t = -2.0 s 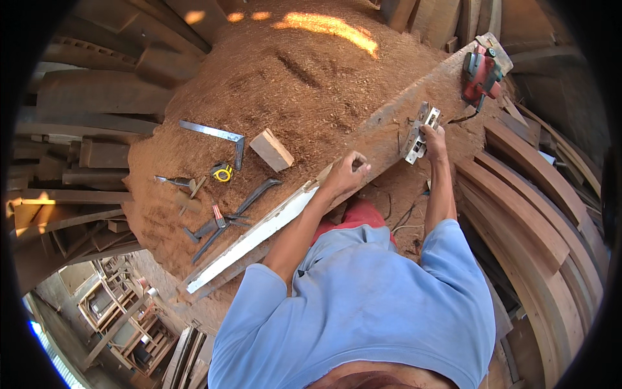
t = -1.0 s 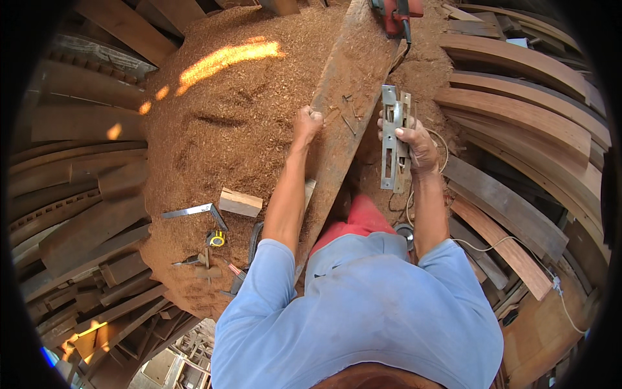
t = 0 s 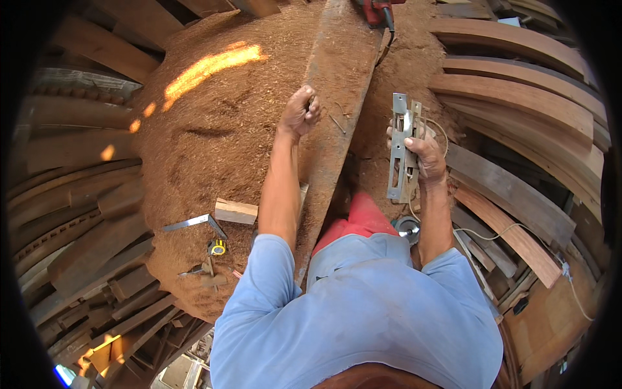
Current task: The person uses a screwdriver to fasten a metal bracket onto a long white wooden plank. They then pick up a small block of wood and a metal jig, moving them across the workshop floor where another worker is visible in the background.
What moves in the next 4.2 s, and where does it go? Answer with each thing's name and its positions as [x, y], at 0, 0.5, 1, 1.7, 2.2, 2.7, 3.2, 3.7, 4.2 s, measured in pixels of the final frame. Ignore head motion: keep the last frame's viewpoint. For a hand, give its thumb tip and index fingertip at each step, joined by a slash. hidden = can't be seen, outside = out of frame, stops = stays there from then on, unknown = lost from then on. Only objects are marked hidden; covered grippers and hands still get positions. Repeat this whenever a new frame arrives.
metal mortise lock and plates: [403, 149] [396, 150] [402, 149] [413, 151] [384, 154] [260, 261] [264, 328] [284, 351] [308, 357]
handful of dark screws: [310, 103] [317, 123] hidden hidden [311, 160] [245, 269] [267, 332] hidden hidden
left hand: [310, 92]/[311, 97] [314, 105]/[320, 114] [337, 116]/[330, 120] [340, 107]/[335, 108] [303, 144]/[306, 148] [234, 271]/[232, 265] [261, 335]/[254, 332] [288, 358]/[278, 356] [314, 363]/[305, 361]
right hand: [409, 140]/[395, 122] [403, 144]/[385, 123] [409, 143]/[392, 121] [420, 145]/[406, 124] [387, 148]/[370, 131] [251, 261]/[243, 249] [258, 330]/[254, 327] [280, 353]/[280, 353] [306, 360]/[308, 360]

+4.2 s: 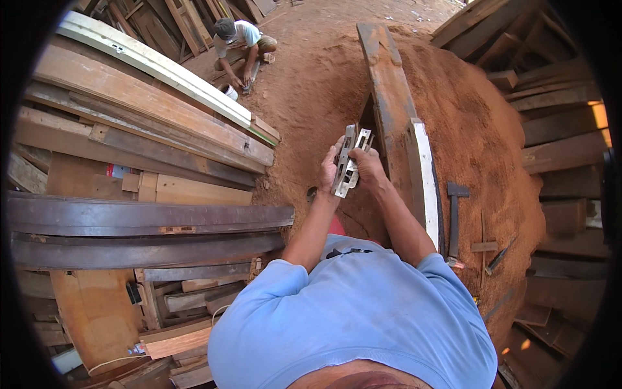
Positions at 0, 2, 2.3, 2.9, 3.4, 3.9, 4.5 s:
metal mortise lock and plates: [350, 160] [251, 50] [243, 42] [238, 38] [237, 46] [219, 46] [214, 47]
left hand: [331, 144]/[347, 134] [244, 50]/[249, 43] [237, 42]/[243, 37] [232, 40]/[236, 35] [232, 47]/[236, 42] [214, 48]/[218, 44] [210, 48]/[214, 43]
right hand: [350, 151]/[346, 148] [248, 44]/[247, 47] [241, 36]/[240, 39] [235, 33]/[235, 35] [235, 40]/[234, 42] [215, 42]/[215, 44] [213, 43]/[212, 45]

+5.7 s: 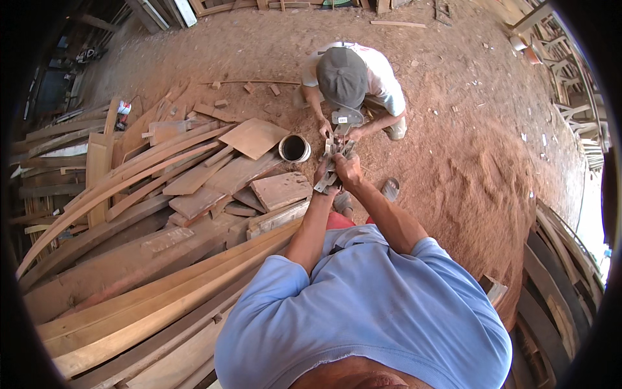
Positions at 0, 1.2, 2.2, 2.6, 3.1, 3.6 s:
metal mortise lock and plates: [332, 165] [312, 174] [322, 174] [330, 180] [343, 182] [343, 172]
left hand: [326, 154]/[337, 147] [303, 167]/[312, 160] [312, 162]/[322, 158] [319, 171]/[331, 166] [336, 169]/[347, 167] [335, 159]/[345, 157]
right hand: [335, 155]/[332, 153] [308, 165]/[306, 167] [320, 164]/[318, 162] [329, 171]/[326, 172] [347, 171]/[342, 173] [346, 162]/[342, 161]

